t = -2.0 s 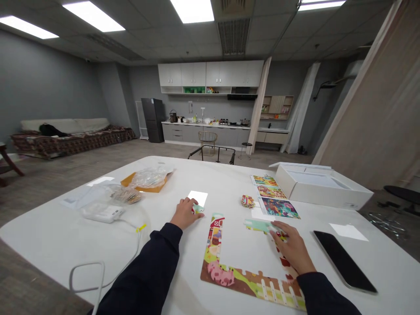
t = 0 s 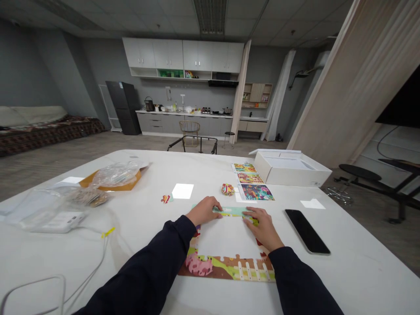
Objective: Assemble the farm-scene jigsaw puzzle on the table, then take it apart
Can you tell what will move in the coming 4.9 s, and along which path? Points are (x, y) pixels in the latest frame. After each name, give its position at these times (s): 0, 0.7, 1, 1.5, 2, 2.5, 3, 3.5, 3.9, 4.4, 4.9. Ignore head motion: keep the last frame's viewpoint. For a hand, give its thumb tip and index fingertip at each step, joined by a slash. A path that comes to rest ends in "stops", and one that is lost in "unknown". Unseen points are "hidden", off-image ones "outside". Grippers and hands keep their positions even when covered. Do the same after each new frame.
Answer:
red barn roof edge puzzle piece: (165, 199) (165, 199) (166, 199) (167, 203) (166, 204) (206, 211) stops
left hand: (221, 216)/(222, 211) (196, 200)/(201, 195) (169, 202)/(164, 187) (170, 207)/(167, 196) (169, 207)/(169, 198) (207, 215)/(209, 208) (212, 215)/(211, 210) (212, 215)/(212, 212) (212, 215)/(211, 212) (195, 213)/(199, 208) (196, 218)/(200, 209)

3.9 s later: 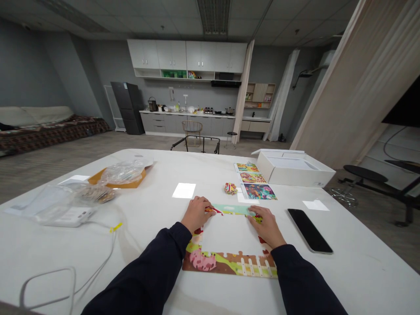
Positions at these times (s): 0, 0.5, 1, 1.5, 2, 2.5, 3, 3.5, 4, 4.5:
red striped barn door puzzle piece: (230, 187) (230, 187) (230, 187) (230, 187) (230, 187) (230, 187) (231, 186) (231, 188) (214, 202) (206, 215)
left hand: (215, 213)/(214, 210) (198, 211)/(202, 206) (200, 216)/(203, 207) (199, 224)/(200, 208) (195, 214)/(195, 204) (184, 203)/(186, 199) (182, 199)/(185, 197) (181, 198)/(185, 198) (202, 216)/(202, 198) (209, 223)/(208, 206)
right hand: (249, 215)/(248, 210) (250, 215)/(248, 211) (249, 215)/(246, 210) (252, 219)/(250, 208) (258, 220)/(257, 210) (233, 196)/(234, 186) (230, 191)/(228, 183) (233, 192)/(229, 184) (221, 207)/(219, 190) (217, 221)/(211, 206)

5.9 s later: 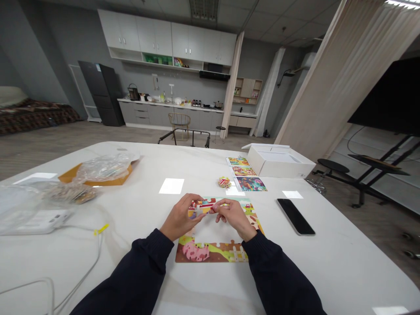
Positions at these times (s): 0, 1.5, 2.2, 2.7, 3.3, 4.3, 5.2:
red barn window puzzle piece: (224, 182) (224, 182) (224, 182) (224, 182) (225, 180) (206, 209) (210, 211)
left hand: (204, 212)/(202, 201) (199, 213)/(201, 203) (198, 213)/(201, 204) (197, 209)/(199, 205) (194, 205)/(197, 201) (208, 215)/(204, 208) (209, 217)/(207, 208)
right hand: (212, 204)/(215, 208) (209, 222)/(204, 214) (208, 223)/(205, 211) (221, 194)/(222, 183) (226, 182)/(227, 175) (206, 214)/(214, 202) (217, 211)/(219, 202)

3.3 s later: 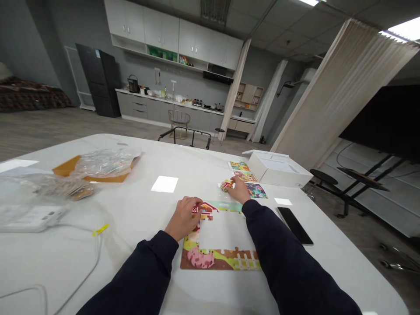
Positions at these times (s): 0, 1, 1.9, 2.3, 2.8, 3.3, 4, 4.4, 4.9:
red barn window puzzle piece: (228, 185) (213, 215) (216, 216) stops
left hand: (200, 209)/(203, 205) (216, 221)/(212, 214) (214, 223)/(213, 213) (216, 221)/(218, 218) (216, 221)/(217, 212) (213, 218)/(217, 210) (216, 218)/(219, 213) stops
right hand: (229, 187)/(230, 180) (213, 219)/(220, 207) (222, 217)/(224, 207) (223, 218)/(223, 208) stops

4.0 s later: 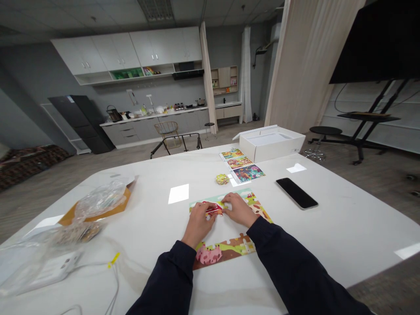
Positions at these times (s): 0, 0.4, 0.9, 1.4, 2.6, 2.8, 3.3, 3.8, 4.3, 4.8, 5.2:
yellow-green meadow puzzle piece: (222, 179) (222, 179) (222, 179) (222, 179) (217, 179) (214, 196) (212, 208) (239, 193) (227, 205) stops
left hand: (215, 214)/(217, 208) (214, 214)/(218, 209) (214, 214)/(217, 210) (214, 214)/(217, 210) (200, 206)/(200, 197) (208, 211)/(205, 195) (213, 216)/(213, 201) (207, 210)/(206, 197) (221, 222)/(224, 211) (228, 226)/(231, 211) (227, 226)/(231, 211)
right hand: (223, 209)/(221, 203) (223, 210)/(222, 204) (223, 209)/(221, 204) (223, 207)/(221, 201) (215, 186)/(219, 173) (214, 205)/(219, 185) (211, 213)/(213, 201) (239, 189)/(244, 188) (231, 203)/(235, 202) (233, 204)/(234, 203) (234, 205)/(235, 205)

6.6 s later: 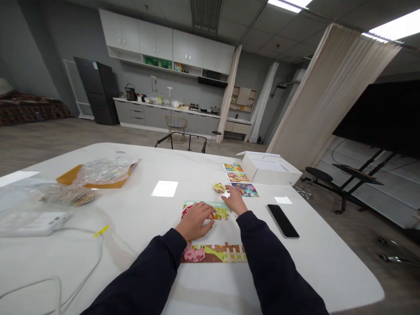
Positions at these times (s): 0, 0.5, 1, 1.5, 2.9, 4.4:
yellow-green patterned puzzle piece: (219, 187) (219, 186) (235, 201) (235, 214) (235, 215) (225, 214)
left hand: (213, 221)/(217, 214) (208, 215)/(211, 210) (209, 217)/(213, 214) (212, 221)/(217, 218) (213, 228)/(217, 223) (203, 207)/(202, 210)
right hand: (222, 197)/(223, 187) (220, 190)/(219, 184) (237, 205)/(235, 198) (236, 217)/(231, 212) (235, 219)/(229, 212) (221, 191)/(221, 186)

